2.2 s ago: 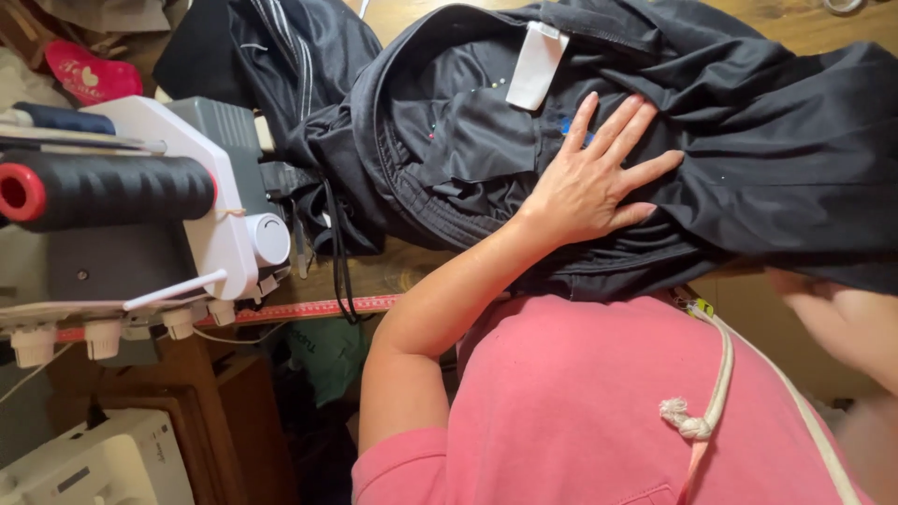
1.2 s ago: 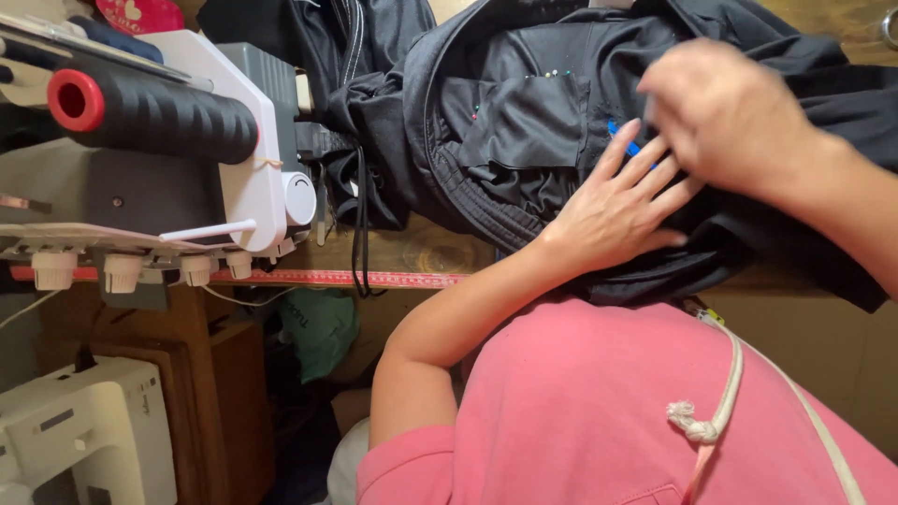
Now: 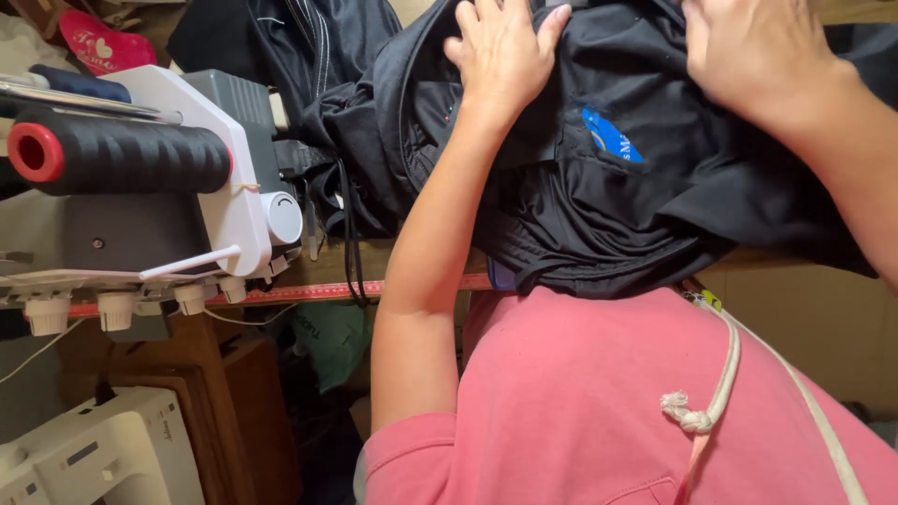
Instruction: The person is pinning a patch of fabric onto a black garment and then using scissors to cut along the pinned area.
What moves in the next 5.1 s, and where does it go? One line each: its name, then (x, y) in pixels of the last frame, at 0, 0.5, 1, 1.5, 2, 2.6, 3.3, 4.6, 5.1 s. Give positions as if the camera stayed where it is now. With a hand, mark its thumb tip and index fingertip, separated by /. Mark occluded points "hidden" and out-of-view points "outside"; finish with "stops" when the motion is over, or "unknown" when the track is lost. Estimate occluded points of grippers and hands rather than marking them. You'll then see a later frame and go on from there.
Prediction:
black garment: (631, 154) (641, 140) (629, 141) (616, 138) (614, 154) (606, 152) (601, 156) (601, 166) (604, 166)
dark fabric patch: (526, 135) (526, 135) (526, 135) (526, 135) (526, 135) (526, 135) (491, 142) (559, 116) (573, 110)
left hand: (565, 16)/(521, 11) outside/(533, 10) (501, 4)/(485, 39) (478, 8)/(477, 68) (564, 157)/(532, 25) (589, 253)/(605, 207) (465, 145)/(434, 119) (533, 158)/(541, 114) (538, 168)/(538, 159)
right hand: (680, 26)/(703, 21) outside (694, 27)/(687, 3) outside/(713, 1) (664, 200)/(682, 174) (648, 186)/(668, 171) (623, 204)/(626, 184) (663, 141)/(648, 118) (669, 139)/(675, 128)

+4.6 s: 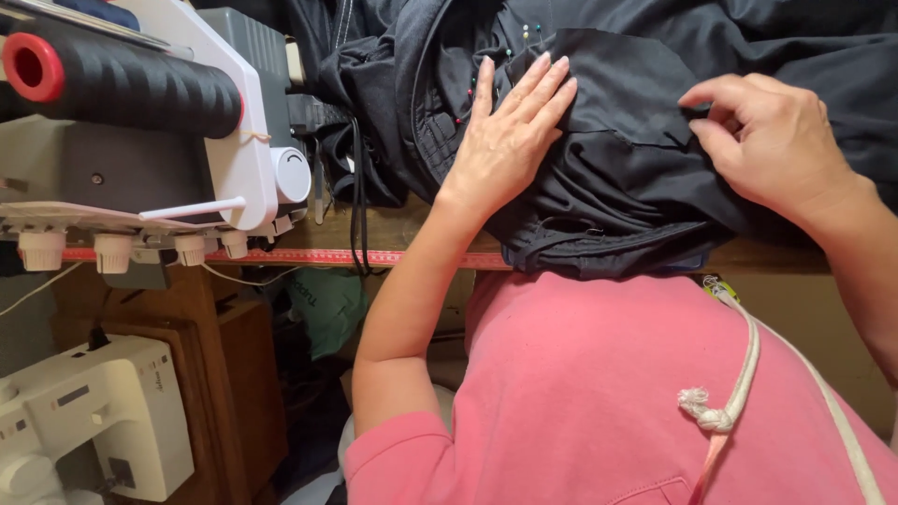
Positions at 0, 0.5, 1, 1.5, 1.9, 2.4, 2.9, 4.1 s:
dark fabric patch: (596, 87) (610, 83) (605, 81) (603, 87) (603, 87) (603, 87) (606, 88) (636, 105)
left hand: (559, 134)/(574, 86) (565, 143)/(567, 133) (610, 231)/(606, 190) (570, 255)/(575, 184) (589, 261)/(566, 182) (610, 253)/(593, 183) (555, 114)/(557, 136) (642, 151)/(632, 62)
right hand: (699, 128)/(687, 101) (707, 125)/(715, 113) (741, 83)/(735, 74) (665, 215)/(668, 176) (744, 188)/(709, 192) (692, 174)/(729, 180) (725, 124)/(724, 124) (657, 157)/(670, 81)

